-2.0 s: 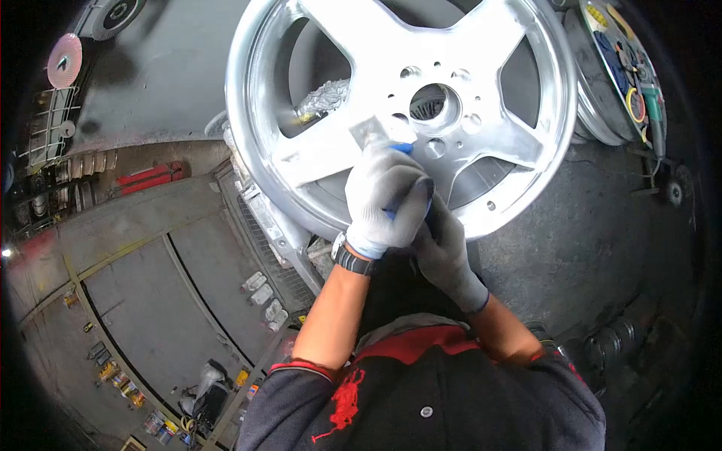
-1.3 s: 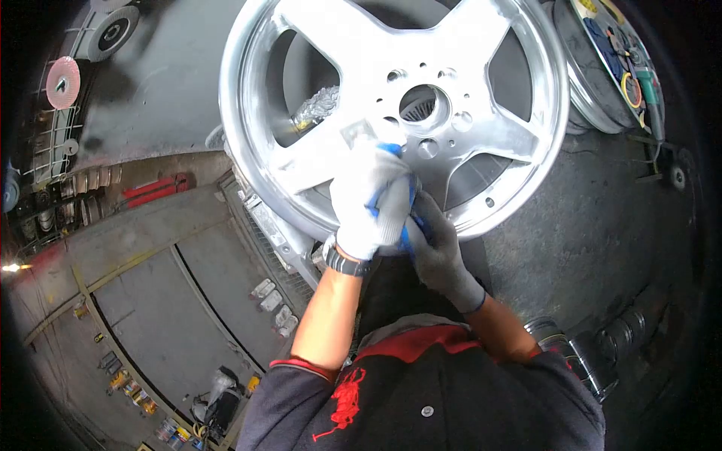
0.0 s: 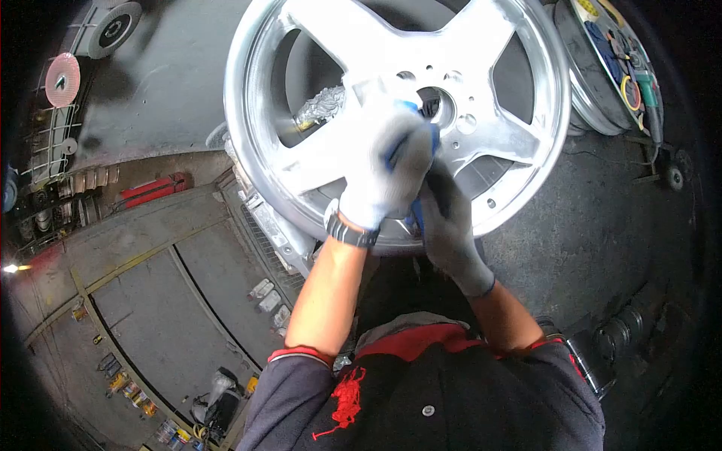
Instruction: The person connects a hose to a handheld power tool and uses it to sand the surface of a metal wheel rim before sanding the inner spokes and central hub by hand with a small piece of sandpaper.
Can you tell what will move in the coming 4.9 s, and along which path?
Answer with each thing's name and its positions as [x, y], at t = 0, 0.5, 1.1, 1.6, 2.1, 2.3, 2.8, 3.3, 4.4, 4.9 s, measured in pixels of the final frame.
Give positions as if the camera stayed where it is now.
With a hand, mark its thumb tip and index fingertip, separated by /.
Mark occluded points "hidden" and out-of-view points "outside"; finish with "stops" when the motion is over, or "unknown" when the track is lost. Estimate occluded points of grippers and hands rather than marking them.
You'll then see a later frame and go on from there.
handheld air sander with square sanding sheet: [395, 117] [398, 96] [390, 136] [386, 137] [390, 117] [379, 154] [381, 143] [396, 119] [391, 174] [397, 157]
left hand: [411, 129]/[425, 128] [422, 107]/[424, 108] [408, 155]/[415, 150] [401, 153]/[410, 152] [405, 127]/[417, 135] [396, 167]/[405, 165] [392, 158]/[402, 153] [421, 132]/[425, 134] [403, 192]/[420, 188] [423, 175]/[429, 173]
right hand: [415, 183]/[409, 152] [417, 164]/[409, 132] [414, 204]/[404, 171] [413, 200]/[405, 164] [413, 178]/[406, 151] [407, 216]/[398, 189] [408, 205]/[404, 170] [415, 188]/[409, 151] [417, 232]/[407, 195] [424, 212]/[417, 184]

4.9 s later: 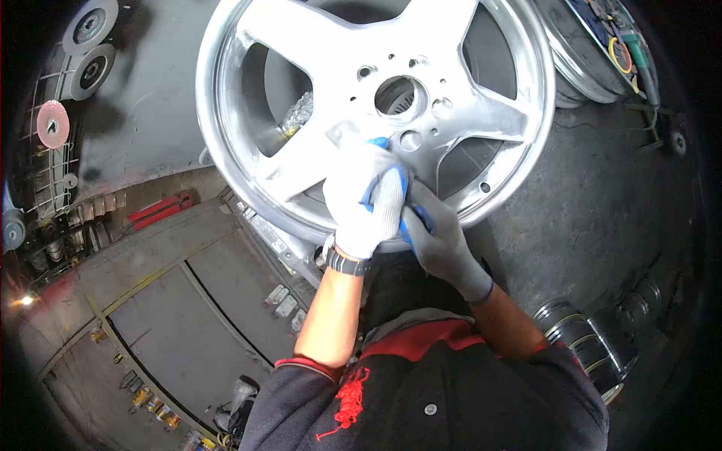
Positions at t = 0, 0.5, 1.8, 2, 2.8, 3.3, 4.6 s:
handheld air sander with square sanding sheet: [370, 152] [378, 139] [393, 125] [392, 127] [367, 123] [369, 126] [341, 136]
left hand: [397, 168]/[402, 165] [411, 155]/[410, 154] [424, 147]/[424, 142] [423, 153]/[423, 144] [395, 142]/[399, 134] [401, 147]/[402, 138] [362, 147]/[374, 149]
right hand: [407, 204]/[397, 176] [409, 195]/[401, 166] [418, 189]/[409, 159] [416, 193]/[408, 163] [399, 185]/[391, 154] [404, 188]/[392, 157] [381, 190]/[377, 162]

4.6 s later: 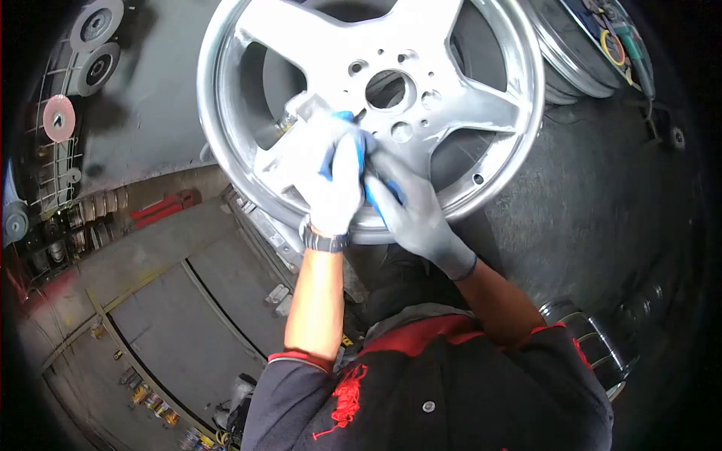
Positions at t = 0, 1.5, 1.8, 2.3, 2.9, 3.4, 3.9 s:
handheld air sander with square sanding sheet: [333, 126] [386, 133] [386, 137] [383, 114] [387, 163] [393, 161] [399, 148]
left hand: [353, 136]/[364, 138] [416, 137]/[421, 142] [415, 140]/[421, 143] [412, 114]/[414, 115] [406, 167]/[408, 159] [423, 178]/[420, 171] [432, 162]/[432, 153]
right hand: [372, 177]/[367, 152] [418, 177]/[413, 153] [420, 182]/[414, 152] [416, 161]/[407, 143] [416, 197]/[411, 171] [425, 206]/[423, 183] [433, 193]/[428, 177]

